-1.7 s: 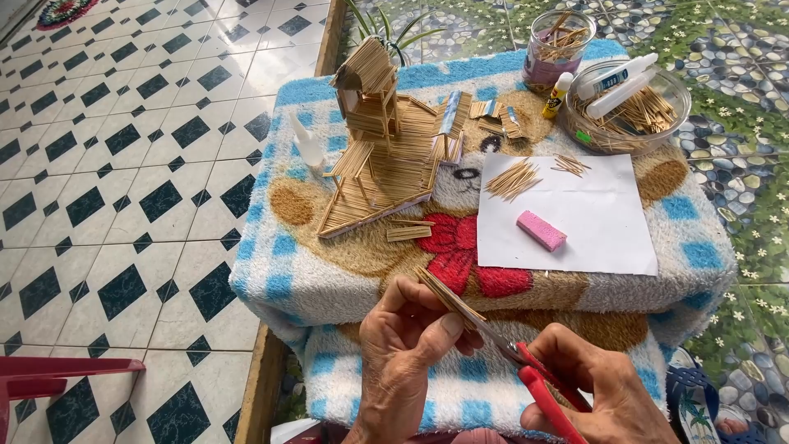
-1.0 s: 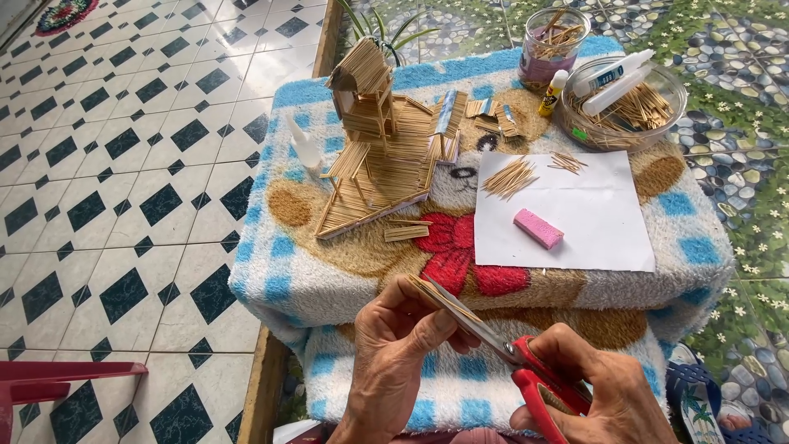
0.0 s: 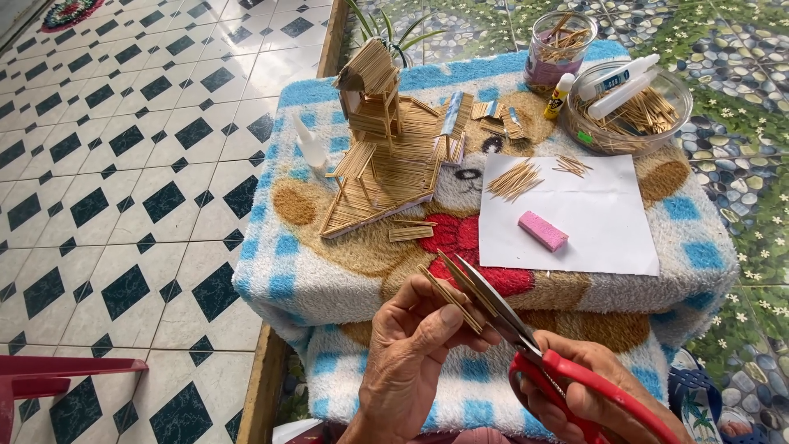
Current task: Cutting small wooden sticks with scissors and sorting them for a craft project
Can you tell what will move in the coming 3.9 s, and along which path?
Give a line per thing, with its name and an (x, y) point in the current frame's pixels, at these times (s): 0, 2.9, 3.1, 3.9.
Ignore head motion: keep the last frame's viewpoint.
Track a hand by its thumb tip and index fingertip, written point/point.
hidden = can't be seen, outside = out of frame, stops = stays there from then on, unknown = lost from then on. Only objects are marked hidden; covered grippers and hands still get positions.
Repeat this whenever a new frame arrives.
red-handled scissors: (528, 349) (600, 30) (597, 63) (603, 202)
narrow strip of wooden sticks: (451, 300) hidden (417, 238) (446, 200)
right hand: (567, 382)/(507, 377) (589, 61)/(636, 26) (591, 99)/(626, 53) (602, 245)/(627, 197)

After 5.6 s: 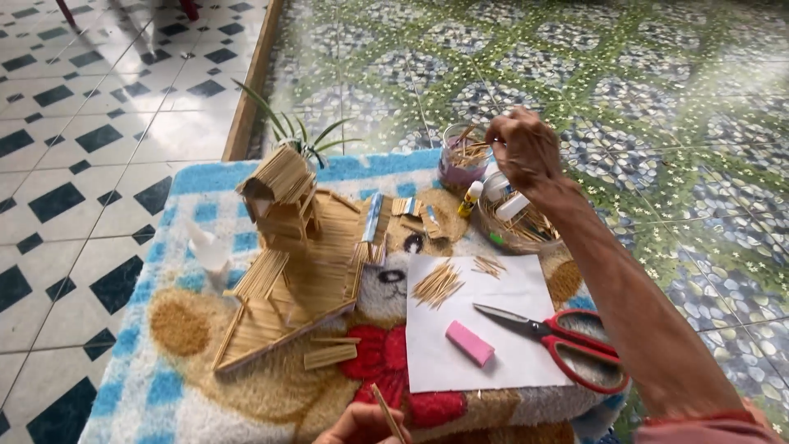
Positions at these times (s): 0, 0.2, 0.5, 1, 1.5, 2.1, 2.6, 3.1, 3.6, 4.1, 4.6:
red-handled scissors: (542, 331) (542, 331) (542, 331) (562, 335) outside (574, 425) (542, 333) (550, 374) stops
narrow strip of wooden sticks: hidden (383, 415) (398, 436) outside outside outside outside outside outside outside outside
right hand: (502, 141)/(492, 147) (478, 140)/(470, 141) (572, 304)/(565, 294) (595, 371)/(593, 333) outside outside/(602, 416) (569, 360)/(568, 324) outside outside outside outside

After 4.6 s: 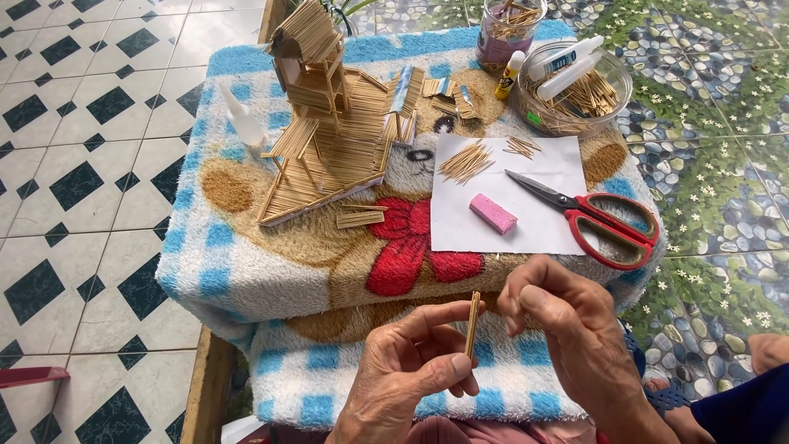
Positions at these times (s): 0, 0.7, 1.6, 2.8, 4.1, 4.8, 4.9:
red-handled scissors: (571, 203) (571, 203) (568, 206) (495, 339) (497, 357) (503, 361) (508, 355)
narrow strip of wooden sticks: (472, 328) (456, 318) (429, 330) (455, 330) (475, 346) stops
left hand: (471, 362)/(478, 307) (450, 351)/(451, 301) (427, 321)/(449, 300) (438, 344)/(456, 329) (453, 351)/(463, 348) (462, 347)/(463, 354) (472, 350)/(477, 348)
right hand: (523, 295)/(514, 308) (484, 311)/(485, 304) (599, 230)/(606, 199) (496, 413)/(510, 319) (480, 399)/(505, 353) (484, 402)/(524, 371) (483, 382)/(521, 364)

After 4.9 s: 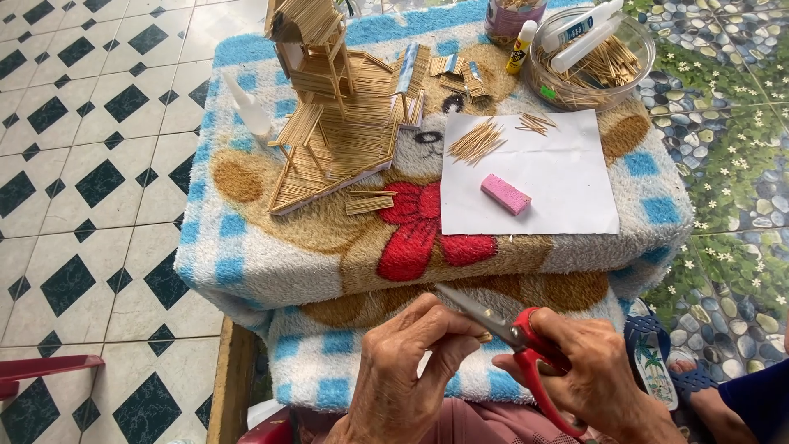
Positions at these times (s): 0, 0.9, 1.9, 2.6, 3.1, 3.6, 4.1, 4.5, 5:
red-handled scissors: (518, 339) (516, 336) (589, 169) (582, 172) stops
narrow strip of wooden sticks: (483, 335) (482, 325) (423, 247) (481, 240) (505, 223) (561, 210) (602, 4) outside outside
left hand: (478, 334)/(483, 332) (463, 331)/(470, 323) (421, 256)/(432, 231) (468, 261)/(475, 245) (480, 192)/(481, 181) (492, 80)/(493, 77) stops
right hand: (493, 366)/(532, 349) (492, 385)/(528, 335) (606, 197)/(615, 166) (493, 241)/(481, 207) (531, 226)/(530, 214) (590, 213)/(591, 207) (628, 4)/outside outside outside

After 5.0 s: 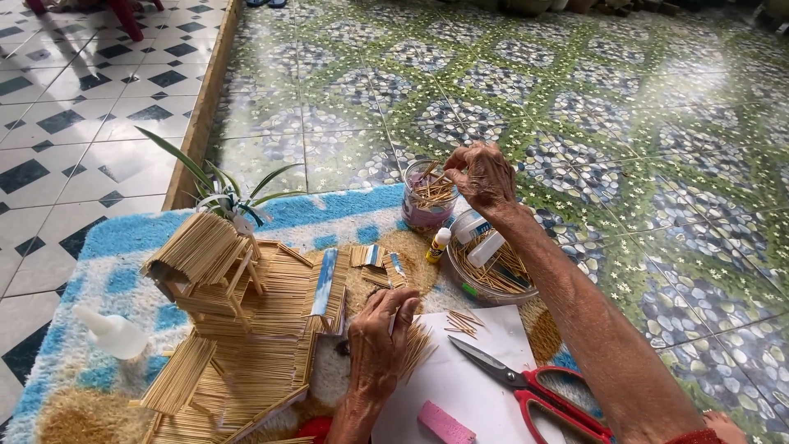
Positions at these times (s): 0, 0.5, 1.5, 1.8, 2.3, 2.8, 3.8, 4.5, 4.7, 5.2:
narrow strip of wooden sticks: (438, 179) (462, 167) (538, 231) (537, 234) hidden hidden hidden hidden hidden hidden
white glue bottle with blue label: (471, 224) (471, 224) (471, 224) (471, 224) (471, 224) (488, 228) (494, 194) (474, 189) (470, 189) (467, 193)
right hand: (449, 172)/(448, 172) (484, 163)/(483, 162) (555, 228)/(559, 227) (553, 235)/(557, 235) (544, 250)/(547, 245) (516, 234)/(504, 208) (506, 194)/(503, 184) (473, 197)/(465, 160) (465, 200)/(464, 155) (460, 206)/(465, 158)

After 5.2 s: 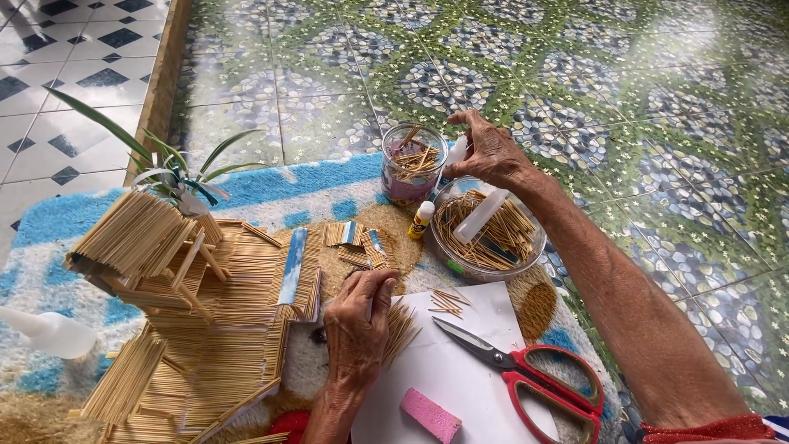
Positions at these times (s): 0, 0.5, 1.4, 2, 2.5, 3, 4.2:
white glue bottle with blue label: (452, 160) (454, 163) (469, 174) stops
translucent white squeeze bottle: (481, 215) (481, 215) (472, 221) (538, 220) (426, 302) (406, 288) (404, 283)
left hand: (391, 279)/(394, 274) (391, 279)/(395, 273) (393, 280)/(397, 274) (391, 274)/(399, 271) (406, 290)/(424, 288) (392, 279)/(402, 265) (391, 273)/(401, 256)
right hand: (445, 176)/(450, 121) (451, 182)/(455, 141) (478, 226)/(461, 214) (524, 232)/(538, 202) (423, 359)/(429, 327) (513, 290)/(511, 269) (522, 194)/(524, 189)

